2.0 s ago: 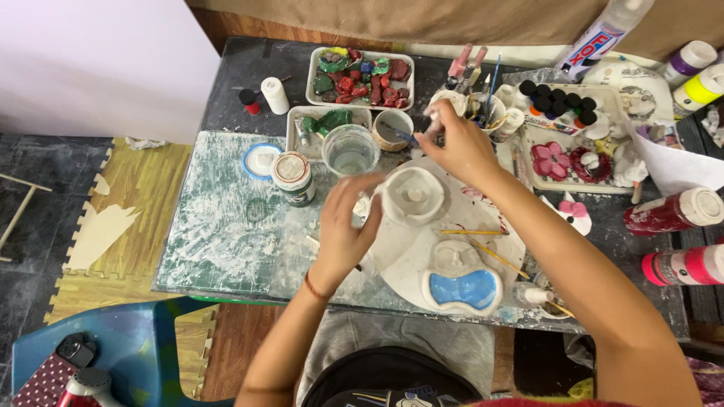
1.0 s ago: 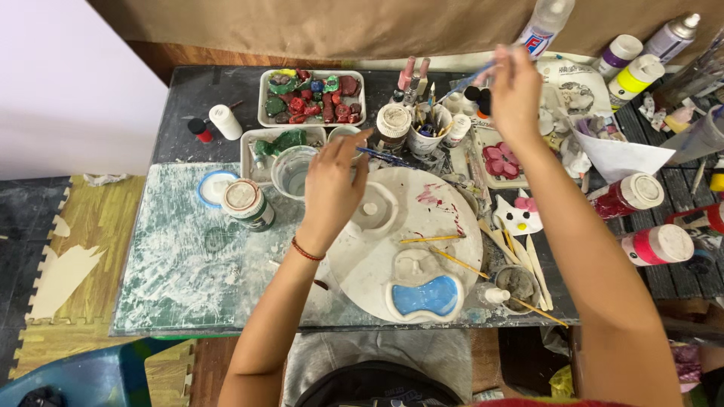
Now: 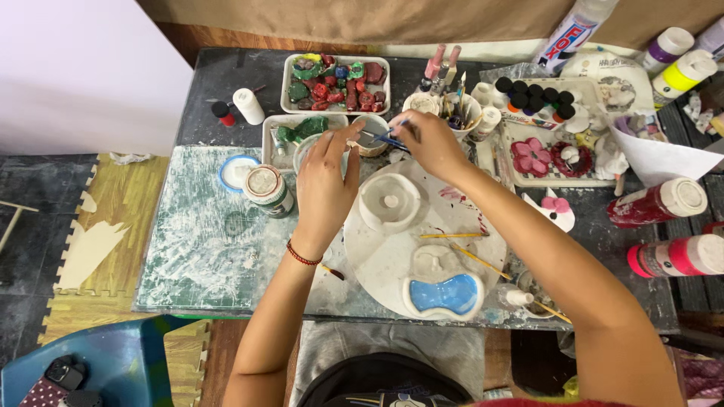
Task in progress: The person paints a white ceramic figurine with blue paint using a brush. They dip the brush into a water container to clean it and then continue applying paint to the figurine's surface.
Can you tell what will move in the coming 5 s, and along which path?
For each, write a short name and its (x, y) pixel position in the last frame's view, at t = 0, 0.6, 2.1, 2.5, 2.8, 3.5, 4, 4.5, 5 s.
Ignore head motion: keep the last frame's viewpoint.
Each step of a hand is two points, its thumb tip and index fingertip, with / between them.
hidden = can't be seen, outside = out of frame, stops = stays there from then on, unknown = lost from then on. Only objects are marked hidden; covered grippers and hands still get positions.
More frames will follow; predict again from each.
blue paintbrush with white bristles: hidden (488, 176) (467, 169) (514, 198) (479, 228) (460, 222) (321, 165) (314, 168) (316, 159)
left hand: (355, 151)/(360, 124) (374, 190)/(368, 165) (347, 252)/(345, 226) (372, 253)/(370, 228) (416, 229)/(413, 203) (388, 223)/(384, 217) (295, 197)/(281, 171) (293, 199)/(289, 170) (294, 201)/(292, 171)
right hand: (398, 130)/(394, 124) (535, 184)/(533, 168) (484, 176)/(487, 174) (551, 223)/(553, 211) (538, 250)/(536, 239) (515, 225)/(510, 215) (316, 156)/(319, 155) (311, 162)/(309, 156) (317, 147)/(317, 146)

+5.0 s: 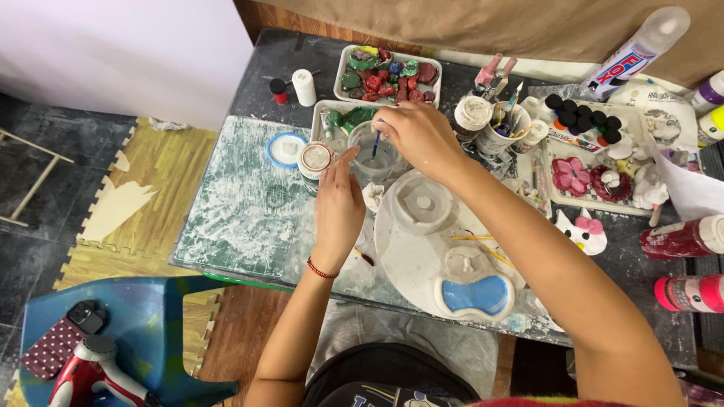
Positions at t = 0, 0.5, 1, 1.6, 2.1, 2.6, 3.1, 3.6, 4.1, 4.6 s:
blue paintbrush with white bristles: (376, 142) (373, 147) (372, 153) (373, 150) (375, 152) (376, 150) (381, 145) (420, 120) (430, 119) (439, 116)
left hand: (351, 178)/(355, 149) (348, 177)/(352, 147) (351, 174)/(348, 148) (352, 174)/(347, 147) (353, 176)/(347, 146) (353, 177)/(349, 147) (354, 177)/(350, 150) (358, 178)/(352, 151) (372, 161)/(370, 151) (378, 157)/(374, 151)
right hand: (382, 130)/(382, 129) (377, 140)/(380, 137) (373, 145)/(375, 140) (374, 144)/(373, 140) (377, 138)/(377, 136) (379, 134)/(381, 131) (387, 131)/(385, 127) (452, 88)/(446, 99) (472, 88)/(459, 97) (486, 84)/(472, 96)

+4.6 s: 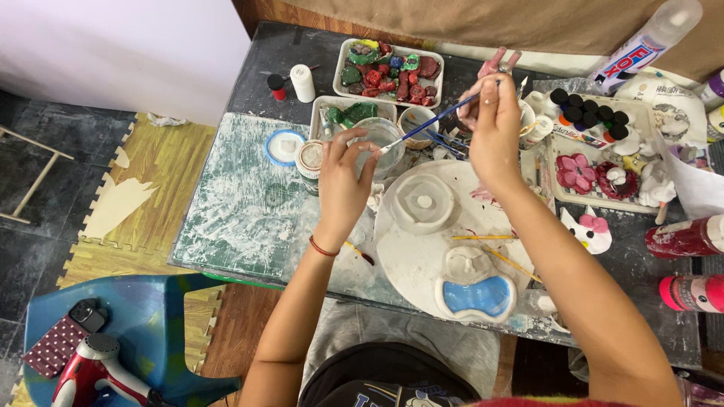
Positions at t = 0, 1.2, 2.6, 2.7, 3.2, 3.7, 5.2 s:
blue paintbrush with white bristles: (439, 115) (443, 122) (453, 139) stops
round white turntable: (452, 237) (452, 237) (465, 236) (463, 237) (446, 251) (423, 262) (461, 233)
left hand: (377, 156)/(373, 150) (379, 149)/(376, 124) (415, 212)/(419, 195) (412, 213)/(416, 197) (395, 234)/(384, 206) (372, 260)/(359, 237) (469, 297)/(483, 283)
right hand: (488, 81)/(474, 94) (458, 123)/(455, 120) (530, 225)/(521, 199) (530, 223)/(520, 197) (513, 232)/(503, 205) (489, 227)/(471, 201) (527, 343)/(526, 327)

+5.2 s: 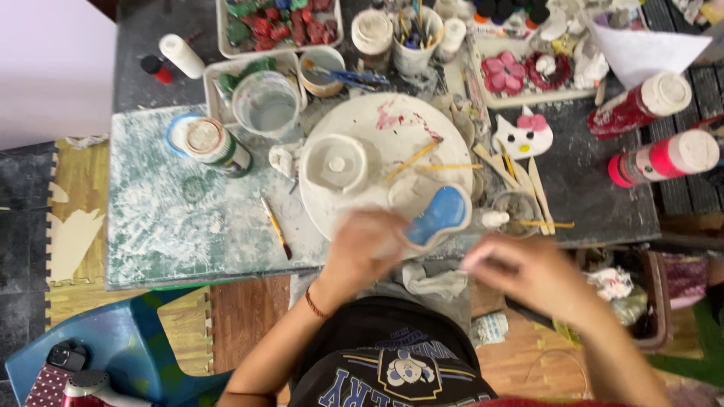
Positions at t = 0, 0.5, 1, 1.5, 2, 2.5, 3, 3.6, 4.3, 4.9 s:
blue paintbrush with orange bristles: (345, 75) (345, 75) (345, 75) (345, 75) (345, 75) (345, 75) (345, 75) (314, 5) (287, 61) (292, 106)
crumpled white tissue: (436, 282) (454, 274) (471, 266) (425, 83) hidden hidden hidden hidden hidden hidden
left hand: (402, 243)/(407, 226) (437, 281)/(441, 278) (460, 264)/(454, 251) (321, 50)/(334, 9) (308, 41)/(309, 32) (317, 54)/(320, 42) outside (252, 63)/(244, 26) (242, 136)/(235, 129) (292, 181)/(283, 168)
right hand: (471, 270)/(467, 255) (459, 285)/(463, 278) (475, 289)/(485, 250) (438, 79)/(427, 64) (362, 71)/(366, 64) (365, 69)/(376, 60) (353, 50)/(361, 7) outside (261, 50)/(269, 48) (268, 115)/(265, 84)

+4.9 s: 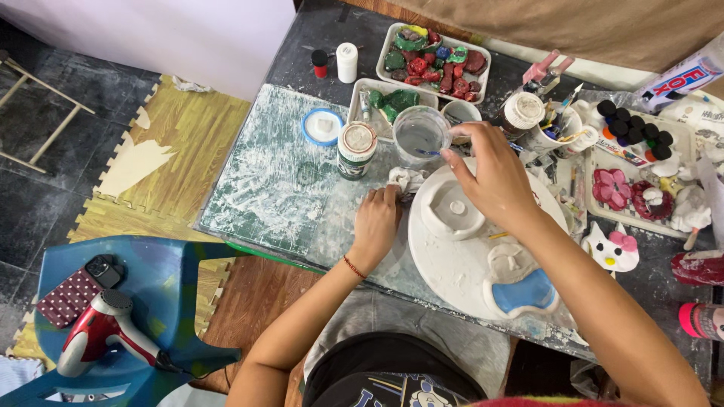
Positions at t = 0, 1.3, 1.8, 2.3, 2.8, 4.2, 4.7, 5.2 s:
blue paintbrush with orange bristles: (443, 150) (455, 151) (449, 152) (480, 117) (461, 150) (434, 154) stops
thin blue paintbrush: hidden (399, 228) (403, 238) (388, 221) (368, 198) (491, 135) (474, 126) (480, 131)
left hand: (395, 206)/(394, 193) (387, 217)/(384, 203) (393, 231)/(391, 214) (385, 221)/(383, 216) (345, 213)/(340, 215) (440, 181)/(440, 141) (414, 164)/(412, 132) (422, 158)/(419, 126)
right hand: (445, 154)/(455, 131) (465, 167)/(482, 137) (444, 165)/(443, 145) (531, 99)/(516, 105) (488, 136)/(499, 115) (520, 126)/(529, 124) (491, 135)/(492, 115) (504, 139)/(499, 135)

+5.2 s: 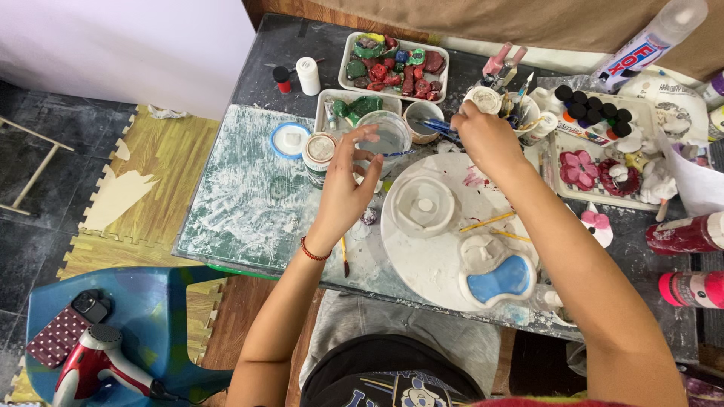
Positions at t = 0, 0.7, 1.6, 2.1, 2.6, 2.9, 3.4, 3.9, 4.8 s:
blue paintbrush with orange bristles: (393, 155) (394, 153) (417, 121) (430, 118) (518, 134) (620, 236) (576, 314) (550, 308) (543, 316)
thin blue paintbrush: (441, 128) (458, 130) hidden hidden hidden hidden hidden hidden hidden
left hand: (381, 160)/(373, 129) (376, 147)/(377, 122) (399, 166)/(376, 100) (405, 160)/(360, 97) (407, 154)/(409, 143) (470, 242)/(467, 223) (499, 304)/(502, 219) stops
right hand: (465, 133)/(461, 129) (403, 154)/(400, 143) (424, 124)/(426, 121) (454, 106)/(454, 106) (574, 135)/(574, 141) (681, 267)/(641, 247) (591, 330)/(599, 331) (544, 329)/(551, 318) (535, 334)/(548, 330)

